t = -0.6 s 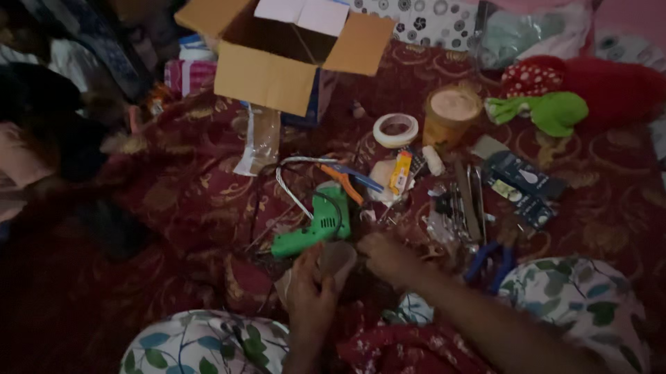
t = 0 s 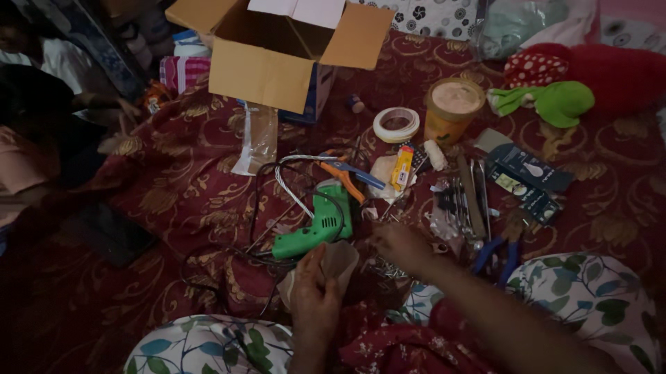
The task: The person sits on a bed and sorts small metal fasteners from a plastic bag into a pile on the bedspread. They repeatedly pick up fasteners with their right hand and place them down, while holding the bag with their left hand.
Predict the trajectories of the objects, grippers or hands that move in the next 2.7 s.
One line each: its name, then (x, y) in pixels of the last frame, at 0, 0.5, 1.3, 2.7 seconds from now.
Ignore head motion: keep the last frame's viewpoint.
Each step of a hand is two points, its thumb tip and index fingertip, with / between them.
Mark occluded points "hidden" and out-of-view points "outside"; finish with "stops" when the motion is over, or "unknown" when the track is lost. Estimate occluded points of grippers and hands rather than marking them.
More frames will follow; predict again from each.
right hand: (378, 249)/(373, 239) (360, 249)/(357, 243) (396, 290)/(380, 249) (387, 253)/(383, 248)

